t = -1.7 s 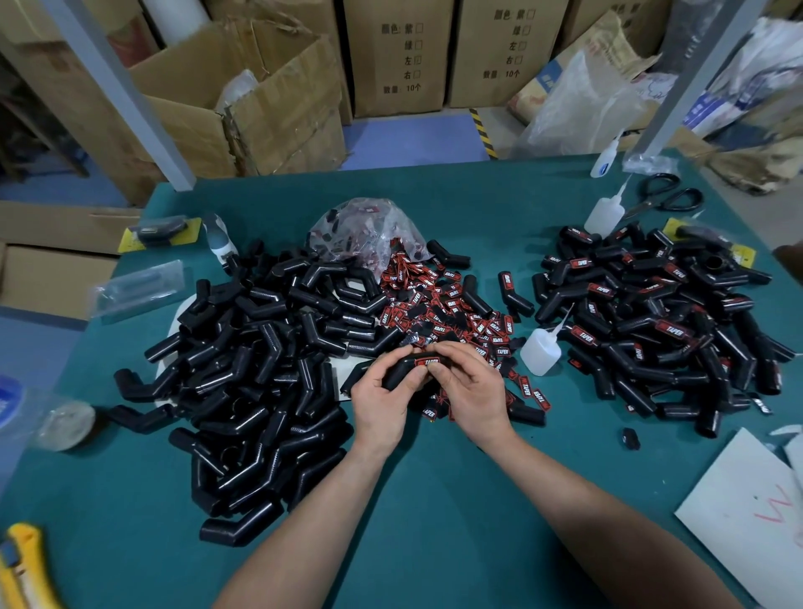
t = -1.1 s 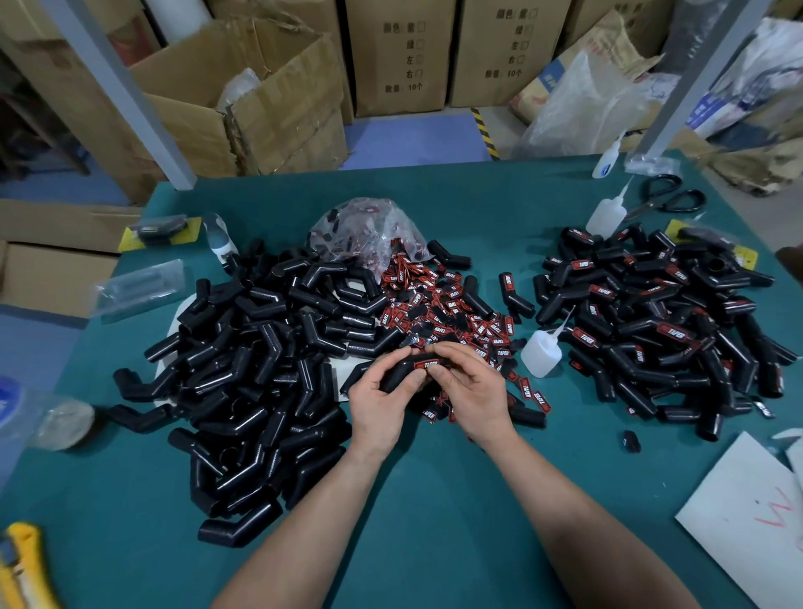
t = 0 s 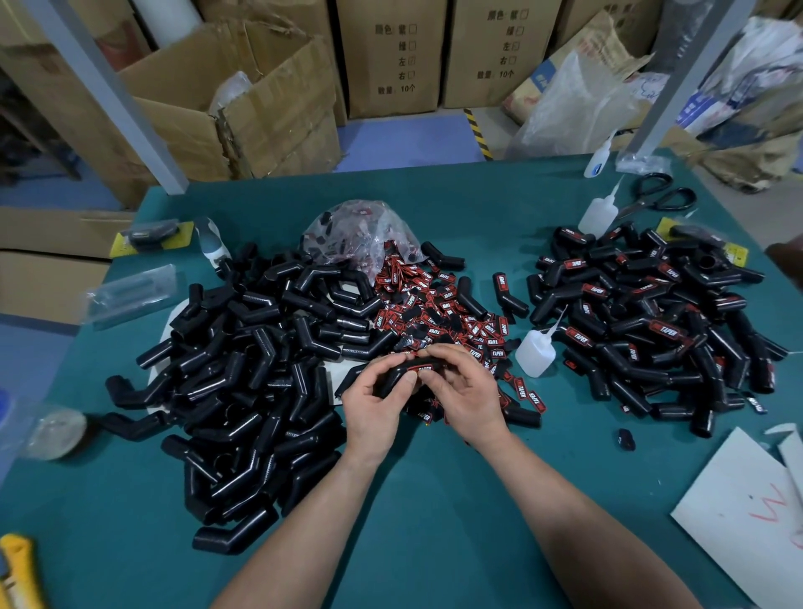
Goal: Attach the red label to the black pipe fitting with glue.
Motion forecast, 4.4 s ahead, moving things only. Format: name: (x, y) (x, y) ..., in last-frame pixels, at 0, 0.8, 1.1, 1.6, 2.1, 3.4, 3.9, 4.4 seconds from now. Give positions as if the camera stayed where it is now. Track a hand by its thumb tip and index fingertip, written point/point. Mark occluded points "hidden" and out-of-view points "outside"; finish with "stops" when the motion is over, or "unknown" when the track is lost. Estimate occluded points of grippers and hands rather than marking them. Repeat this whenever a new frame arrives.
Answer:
left hand: (410, 370)/(403, 351) (405, 372)/(404, 360) (410, 373)/(406, 363) (415, 376)/(410, 359) (413, 373)/(416, 365) stops
right hand: (424, 366)/(426, 343) (422, 374)/(422, 353) (425, 369)/(427, 345) (430, 370)/(432, 352) (441, 365)/(434, 353) (427, 377)/(425, 356) (428, 375)/(427, 358) (429, 377)/(432, 367)

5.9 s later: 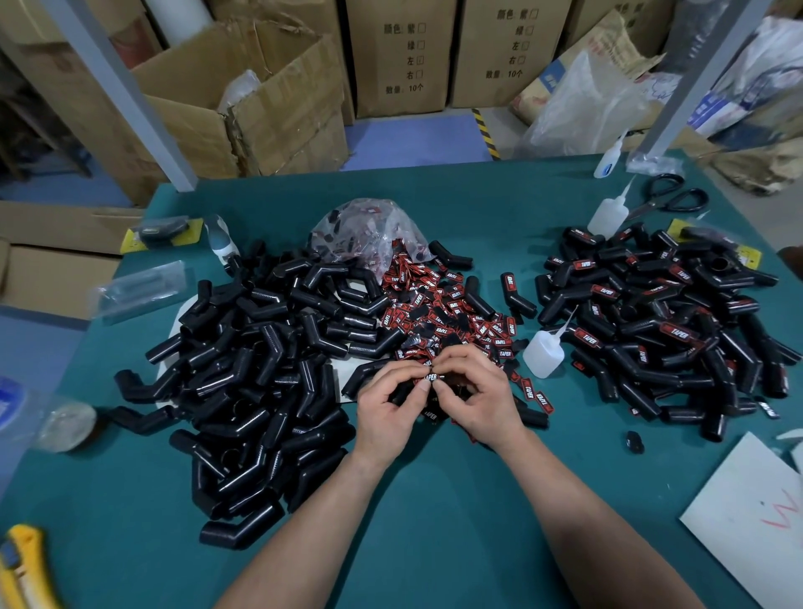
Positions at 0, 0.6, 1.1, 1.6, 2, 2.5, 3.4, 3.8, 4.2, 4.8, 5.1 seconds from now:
left hand: (422, 376)/(427, 364) (426, 374)/(430, 361) (424, 374)/(429, 366) (423, 373)/(428, 366) (421, 373)/(425, 363) (422, 370)/(416, 346) (423, 371)/(417, 347) (423, 372)/(414, 348) (420, 372)/(414, 351) (413, 367)/(415, 352) (414, 370)/(418, 358)
right hand: (436, 376)/(435, 366) (437, 374)/(438, 365) (437, 372)/(437, 364) (436, 372)/(435, 364) (437, 374)/(434, 357) (438, 370)/(440, 336) (439, 368)/(441, 348) stops

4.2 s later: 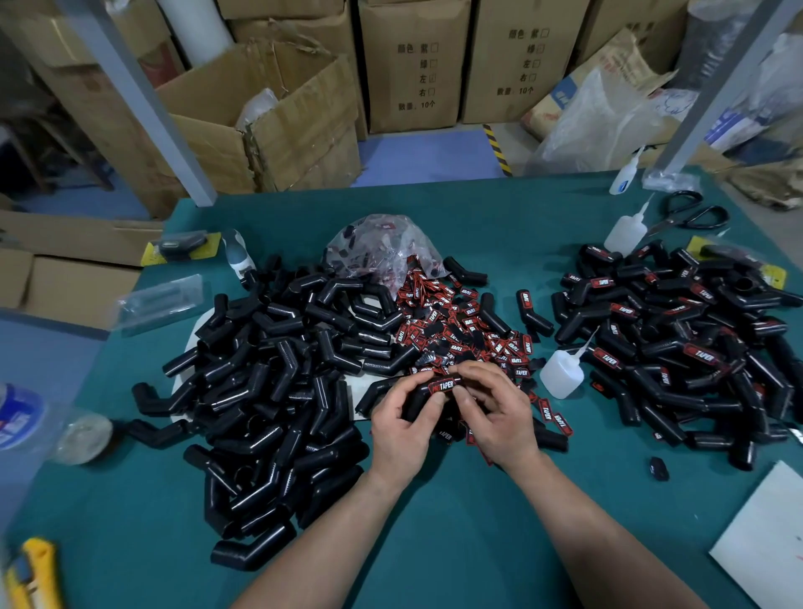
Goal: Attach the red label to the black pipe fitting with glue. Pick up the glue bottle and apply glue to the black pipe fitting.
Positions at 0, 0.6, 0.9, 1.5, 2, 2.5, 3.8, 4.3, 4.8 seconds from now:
plain black pipe fitting: (374, 390) (374, 390) (374, 390) (374, 390) (374, 390) (374, 390) (421, 377) (434, 393) (440, 383)
white glue bottle with long nozzle: (561, 374) (561, 374) (561, 374) (561, 374) (561, 374) (561, 374) (563, 369) (505, 378) (510, 377)
left hand: (434, 391)/(429, 369) (428, 386)/(431, 371) (429, 388)/(433, 376) (436, 388)/(436, 379) (425, 386)/(432, 377) (436, 393)/(431, 367) (416, 384)/(411, 367) (442, 399)/(436, 375) (443, 388)/(439, 367)
right hand: (461, 384)/(459, 365) (451, 391)/(458, 367) (449, 393)/(455, 369) (454, 386)/(456, 364) (449, 393)/(454, 364) (456, 387)/(458, 362) (555, 374)/(592, 348) (493, 383)/(508, 354) (498, 377)/(513, 360)

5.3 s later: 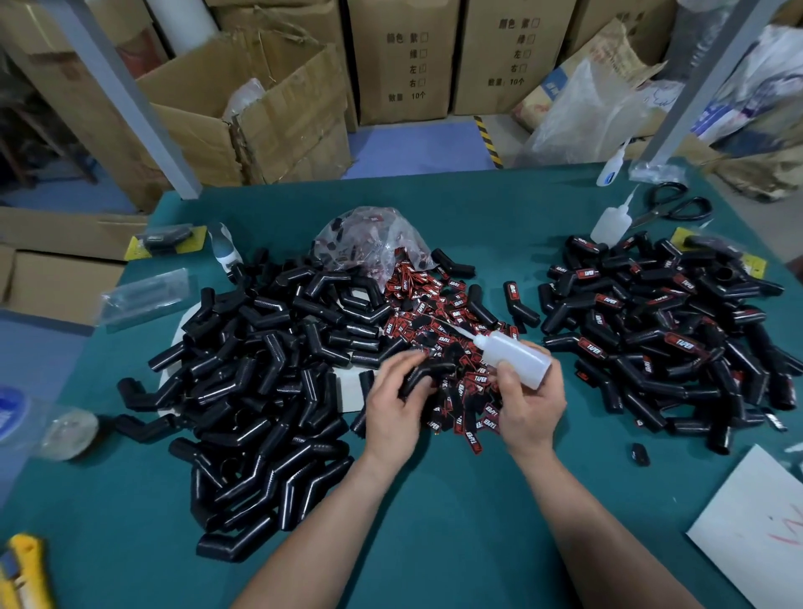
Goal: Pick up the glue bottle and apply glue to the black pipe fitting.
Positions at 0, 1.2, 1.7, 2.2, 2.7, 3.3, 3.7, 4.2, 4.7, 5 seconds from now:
plain black pipe fitting: (423, 372) (409, 359) (414, 360) (414, 360) (415, 361) stops
white glue bottle with long nozzle: (516, 359) (524, 356) (528, 349) (533, 339) (527, 353) stops
left hand: (424, 377)/(424, 354) (412, 364)/(401, 346) (416, 366)/(407, 349) (414, 367)/(403, 347) (417, 370)/(406, 350) stops
right hand: (500, 360)/(516, 345) (522, 350)/(528, 342) (527, 345)/(519, 336) (518, 345)/(518, 338) (522, 353)/(522, 345) (529, 357)/(531, 355) stops

